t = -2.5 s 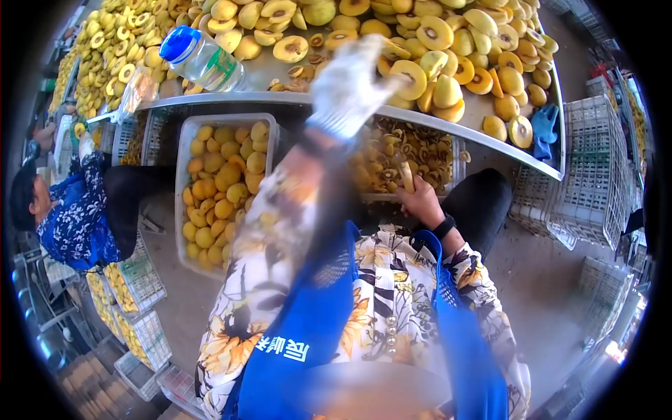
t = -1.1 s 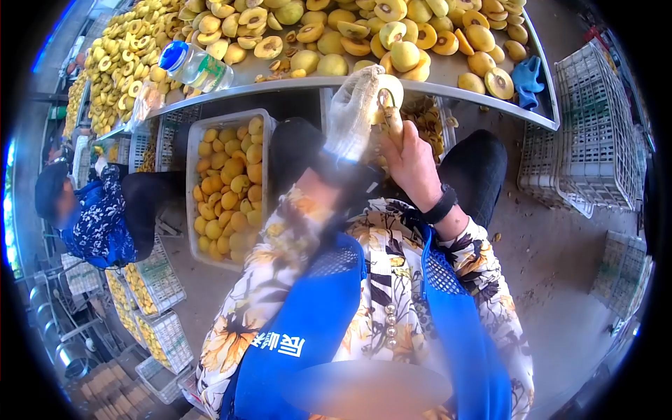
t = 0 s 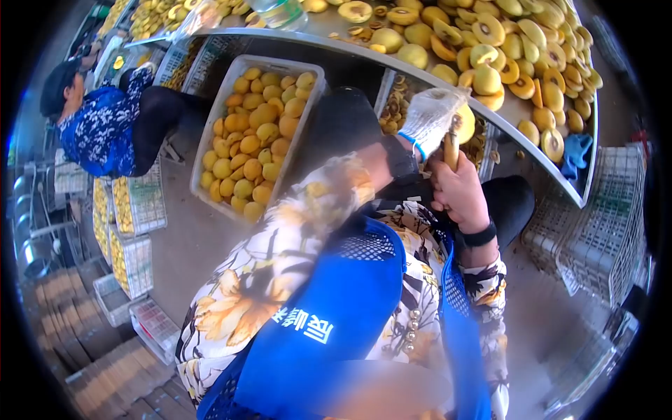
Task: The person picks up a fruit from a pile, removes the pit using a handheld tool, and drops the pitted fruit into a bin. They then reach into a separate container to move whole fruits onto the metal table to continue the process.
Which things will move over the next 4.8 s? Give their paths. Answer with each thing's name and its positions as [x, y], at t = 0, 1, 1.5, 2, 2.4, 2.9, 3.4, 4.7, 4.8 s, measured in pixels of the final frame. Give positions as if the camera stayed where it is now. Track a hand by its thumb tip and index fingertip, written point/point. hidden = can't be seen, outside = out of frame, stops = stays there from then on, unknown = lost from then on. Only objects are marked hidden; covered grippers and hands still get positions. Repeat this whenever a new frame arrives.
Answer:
wooden-handled pitting tool: [452, 145] [428, 144] [423, 140] [430, 146] [443, 115] [444, 128] [438, 136] [423, 139] [425, 137]
yellow peach half: [386, 40] [386, 40] [386, 40] [396, 25] [421, 86] [443, 103] [443, 104] hidden hidden
left hand: [464, 91]/[463, 101] [287, 79]/[284, 77] [321, 28]/[318, 25] [398, 33]/[403, 17] [412, 53]/[431, 71] [444, 72]/[454, 91] [446, 83]/[447, 86] [312, 42]/[303, 41] [373, 32]/[359, 27]
right hand: [432, 161]/[434, 161] [417, 157]/[418, 160] [410, 153]/[414, 155] [419, 158]/[426, 153] [433, 133]/[448, 131] [434, 149]/[447, 146] [422, 151]/[425, 152] [411, 153]/[413, 155] [413, 151]/[415, 152]

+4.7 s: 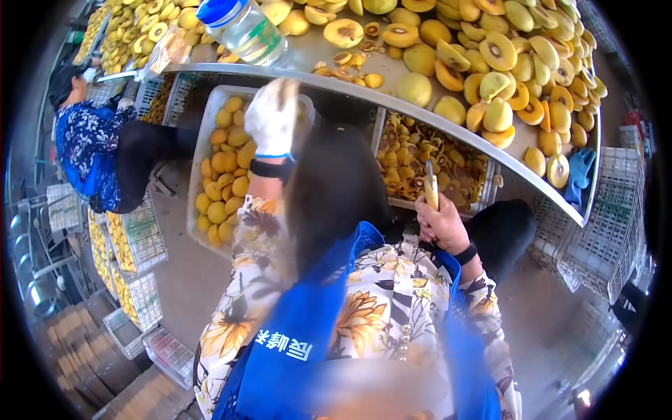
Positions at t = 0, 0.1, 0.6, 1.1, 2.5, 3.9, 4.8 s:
wooden-handled pitting tool: [430, 188] [433, 186] [453, 193] [454, 174] [459, 188] [435, 190] [449, 186]
greenish-yellow peach half: [415, 89] [415, 89] [423, 88] [443, 147] [458, 164] [432, 161] [323, 126]
left hand: [300, 86]/[290, 83] [376, 78]/[358, 68] [440, 81]/[421, 67] [434, 115]/[457, 133] [458, 143]/[463, 148] [442, 141]/[445, 151] [299, 109]/[314, 113]
right hand: [419, 205]/[421, 205] [420, 202]/[422, 203] [440, 205]/[443, 203] [446, 193]/[457, 190] [444, 207]/[455, 203] [422, 219]/[419, 217] [438, 198]/[430, 198]

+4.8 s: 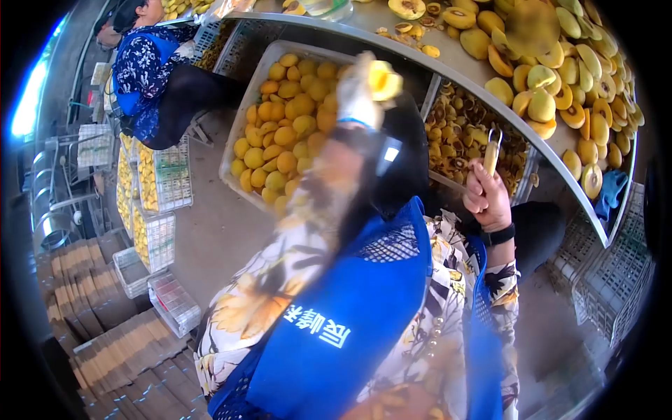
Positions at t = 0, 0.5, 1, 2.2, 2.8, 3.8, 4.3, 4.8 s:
wooden-handled pitting tool: [491, 154] [471, 157] [463, 161] [537, 138] [500, 144] [498, 149] [493, 157] [486, 158]
large yellow peach half: [503, 45] [503, 45] [503, 45] [498, 118] [497, 129] [473, 119] [494, 136] [478, 132]
left hand: [366, 57]/[377, 65] [309, 116]/[309, 101] [316, 109]/[316, 102] [504, 133]/[512, 100] [496, 122]/[507, 126] [469, 97]/[484, 100] [496, 123]/[501, 116] [498, 110]/[500, 123]
right hand: [480, 164]/[473, 163] [457, 167]/[455, 169] [449, 176]/[449, 177] [515, 137]/[512, 124] [489, 158]/[503, 157] [484, 157]/[494, 156] [478, 171]/[486, 169] [473, 169]/[473, 165]

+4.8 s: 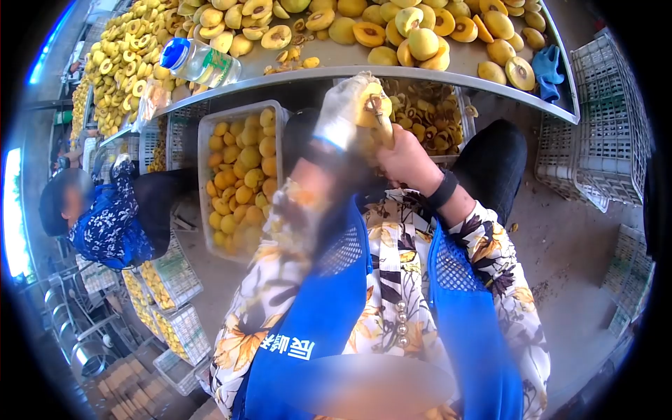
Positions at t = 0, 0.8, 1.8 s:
right hand: [374, 142]/[377, 138] [370, 151]/[368, 147] [370, 151]/[365, 148]

